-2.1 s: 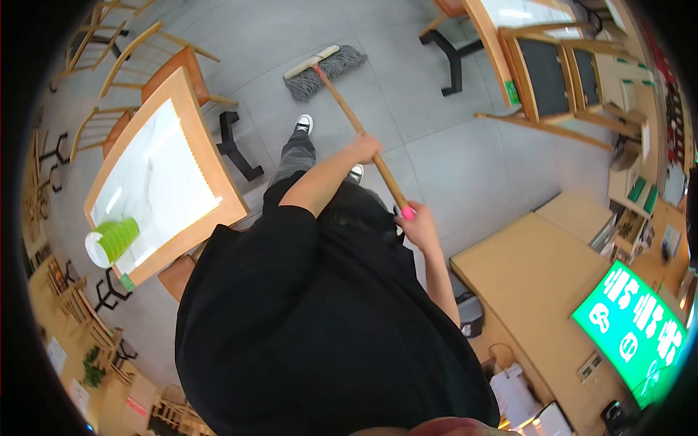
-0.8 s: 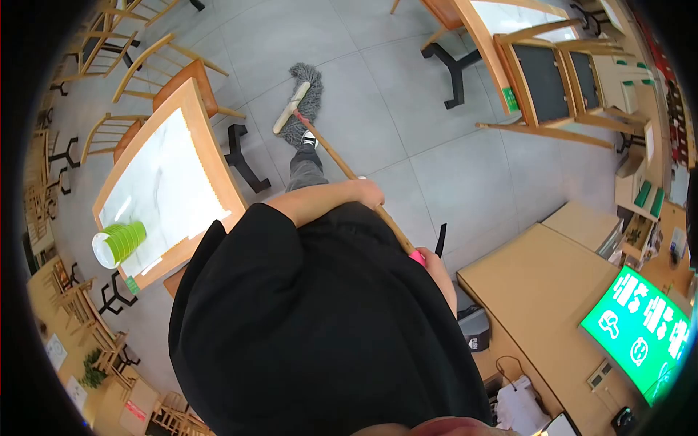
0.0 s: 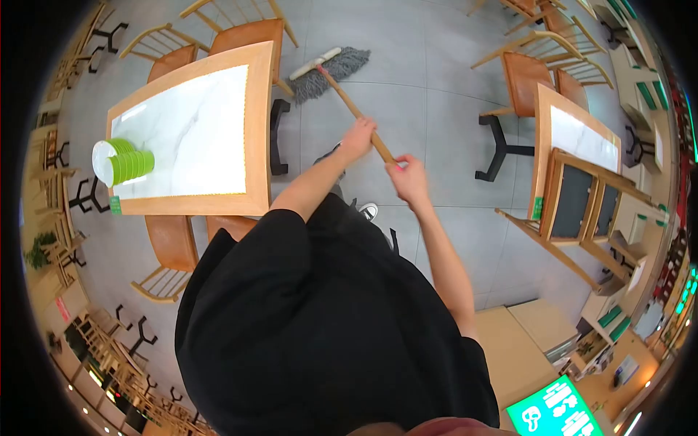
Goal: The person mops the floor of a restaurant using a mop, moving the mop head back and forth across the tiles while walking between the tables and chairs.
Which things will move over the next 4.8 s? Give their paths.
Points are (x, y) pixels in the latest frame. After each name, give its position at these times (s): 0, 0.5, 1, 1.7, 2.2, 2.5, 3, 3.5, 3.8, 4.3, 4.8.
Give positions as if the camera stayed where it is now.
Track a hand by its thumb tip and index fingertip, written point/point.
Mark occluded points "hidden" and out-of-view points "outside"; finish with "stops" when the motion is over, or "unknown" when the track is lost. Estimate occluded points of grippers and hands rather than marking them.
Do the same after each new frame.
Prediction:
gray string mop with wooden handle: (346, 98) (346, 106) (421, 226) (419, 142) (340, 85) (372, 151) (435, 266) (410, 148) (392, 75) (413, 112) (422, 266)
left hand: (370, 136)/(374, 128) (370, 167)/(377, 157) (414, 300)/(416, 302) (425, 214)/(427, 214) (371, 136)/(375, 138) (380, 195)/(384, 193) (426, 315)/(429, 321) (402, 191)/(407, 192) (374, 144)/(392, 138) (397, 177)/(416, 165) (403, 318)/(404, 308)
right hand: (389, 166)/(396, 163) (388, 196)/(394, 181) (422, 342)/(431, 332) (420, 250)/(430, 238) (385, 170)/(393, 152) (402, 269)/(409, 254) (431, 399)/(443, 384) (401, 255)/(418, 234) (380, 157)/(391, 142) (418, 218)/(422, 218) (407, 383)/(413, 383)

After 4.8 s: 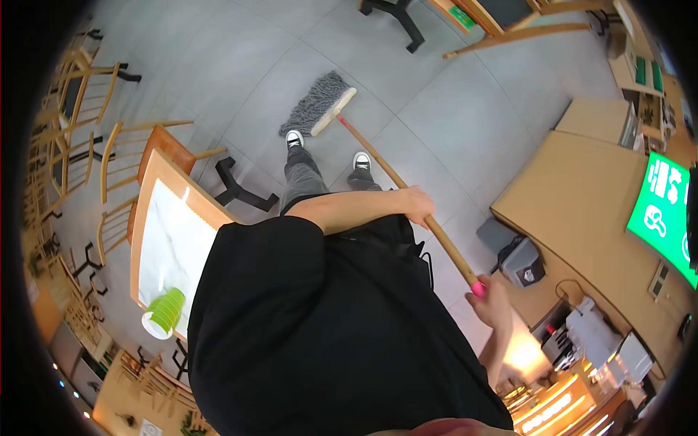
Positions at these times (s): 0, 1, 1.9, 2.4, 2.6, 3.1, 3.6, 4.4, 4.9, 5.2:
gray string mop with wooden handle: (385, 167) (204, 102) (388, 154) (334, 116) (278, 97) (178, 90) (167, 48) outside outside hidden
left hand: (425, 227)/(420, 216) (240, 128)/(242, 121) (452, 229)/(457, 223) (381, 165)/(385, 162) (333, 132)/(338, 127) (225, 105)/(226, 101) (208, 61)/(210, 54) outside outside outside
right hand: (469, 294)/(478, 290) (255, 160)/(259, 151) (495, 306)/(502, 299) (412, 223)/(417, 218) (354, 178)/(360, 171) (206, 141)/(212, 139) (179, 76)/(181, 72) outside outside unknown

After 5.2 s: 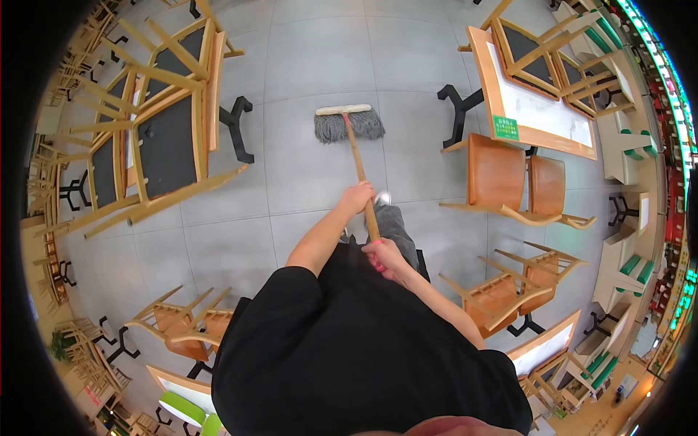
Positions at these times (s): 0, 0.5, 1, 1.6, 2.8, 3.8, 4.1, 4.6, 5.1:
gray string mop with wooden handle: (358, 159) (374, 47) (378, 3) outside outside (169, 8) (149, 23) (129, 41) (109, 57)
left hand: (367, 200)/(370, 201) (376, 82)/(376, 83) (387, 37)/(387, 37) outside outside (191, 0)/(192, 0) (169, 16)/(170, 15) (146, 31)/(146, 33) (122, 37)/(125, 40)
right hand: (364, 247)/(371, 246) (383, 88)/(388, 89) (405, 19)/(412, 18) outside outside outside (166, 5)/(167, 4) (144, 21)/(144, 20) (121, 27)/(122, 26)

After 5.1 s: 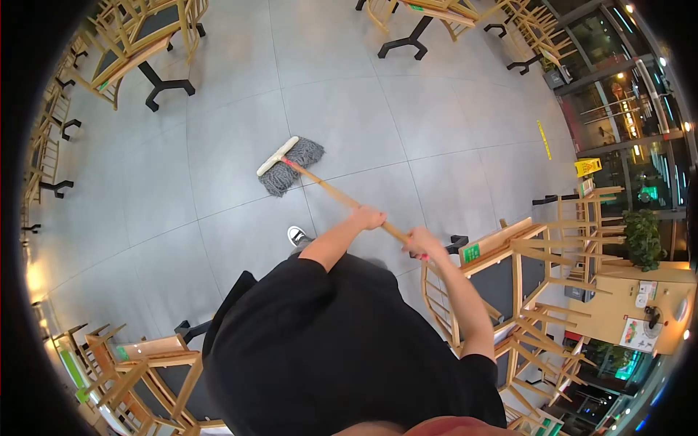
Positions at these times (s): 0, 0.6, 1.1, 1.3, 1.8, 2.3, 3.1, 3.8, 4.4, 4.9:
gray string mop with wooden handle: (328, 187) (324, 93) (320, 48) (298, 70) (225, 89) (161, 97) (107, 153) (81, 187) (67, 200) (59, 220)
left hand: (383, 216)/(375, 221) (395, 89)/(393, 97) (337, 51)/(340, 57) (325, 81)/(332, 79) (263, 83)/(269, 81) (185, 96)/(187, 95) (128, 137)/(129, 135) (96, 173)/(96, 174) (78, 188)/(78, 188) (66, 207)/(67, 210)
right hand: (403, 249)/(409, 247) (429, 86)/(429, 82) (366, 39)/(365, 39) (346, 56)/(347, 57) (277, 66)/(281, 65) (181, 78)/(184, 76) (120, 130)/(121, 128) (87, 171)/(87, 169) (69, 184)/(69, 182) (59, 200)/(59, 199)

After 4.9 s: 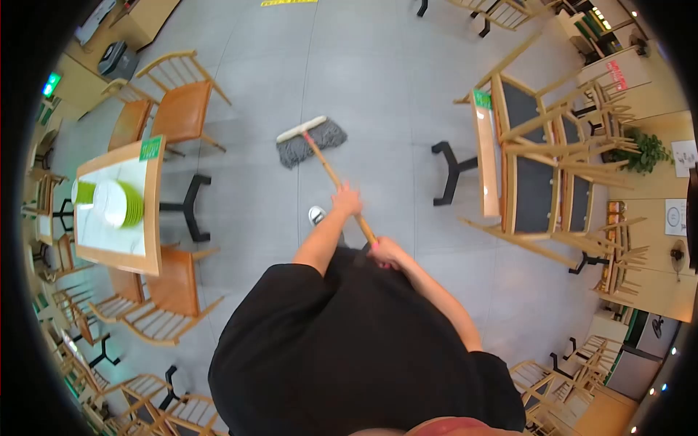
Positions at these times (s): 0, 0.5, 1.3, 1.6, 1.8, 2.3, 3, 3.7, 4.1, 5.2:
gray string mop with wooden handle: (330, 171) (315, 91) (271, 8) (254, 2) outside (204, 2) (159, 19) (123, 44) (105, 59) (72, 121)
left hand: (360, 200)/(355, 190) (354, 119)/(352, 127) (291, 26)/(291, 27) (285, 11)/(285, 12) outside outside (179, 15)/(181, 15) (144, 26)/(145, 26) (120, 49)/(121, 48) (80, 108)/(82, 105)
right hand: (368, 255)/(372, 253) (374, 141)/(376, 139) (294, 14)/(298, 12) outside outside outside (176, 4)/(177, 5) (139, 16)/(140, 15) (117, 37)/(118, 35) (75, 93)/(75, 94)

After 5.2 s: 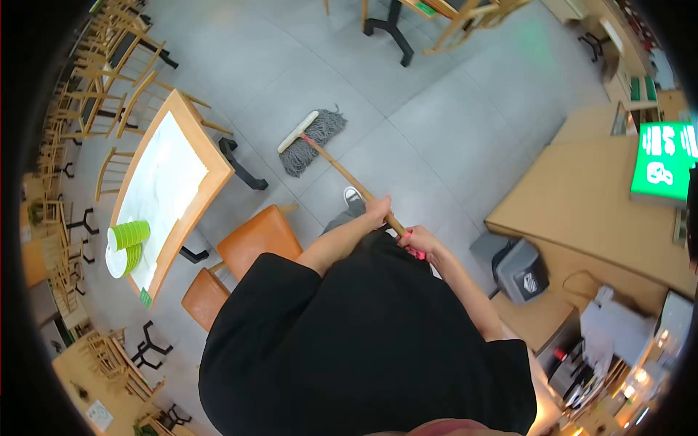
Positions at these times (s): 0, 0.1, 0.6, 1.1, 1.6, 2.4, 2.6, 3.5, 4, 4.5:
gray string mop with wooden handle: (341, 171) (332, 149) (301, 49) (272, 0) outside outside outside (216, 16) (266, 2) (313, 8)
left hand: (388, 199)/(388, 207) (382, 180)/(382, 188) (338, 77)/(339, 82) (293, 18)/(295, 20) (274, 11)/(275, 13) outside outside (246, 14)/(248, 19) (302, 13)/(303, 19) (366, 21)/(366, 30)
right hand: (400, 244)/(398, 241) (393, 219)/(391, 216) (341, 80)/(342, 80) (285, 13)/(288, 12) (262, 1)/outside outside outside (234, 12)/(241, 12) (307, 0)/(311, 3) (386, 5)/(389, 10)

